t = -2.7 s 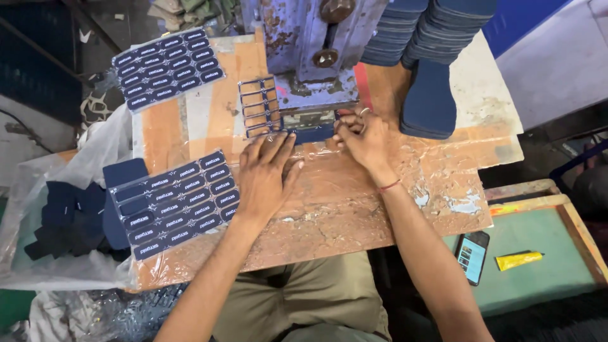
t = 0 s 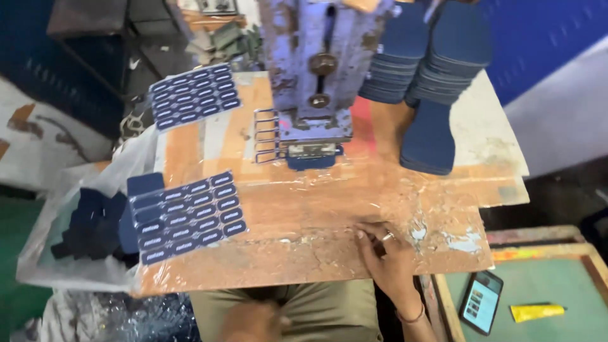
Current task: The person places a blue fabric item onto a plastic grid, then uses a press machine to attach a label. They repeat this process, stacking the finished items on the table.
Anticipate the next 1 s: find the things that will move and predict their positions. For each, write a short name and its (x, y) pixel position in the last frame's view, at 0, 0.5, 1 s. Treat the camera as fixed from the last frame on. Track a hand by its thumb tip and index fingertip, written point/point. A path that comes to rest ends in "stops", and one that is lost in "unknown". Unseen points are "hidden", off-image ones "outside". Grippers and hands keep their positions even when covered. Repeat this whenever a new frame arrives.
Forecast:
left hand: (289, 332)/(282, 328) (229, 326)/(227, 316) unknown

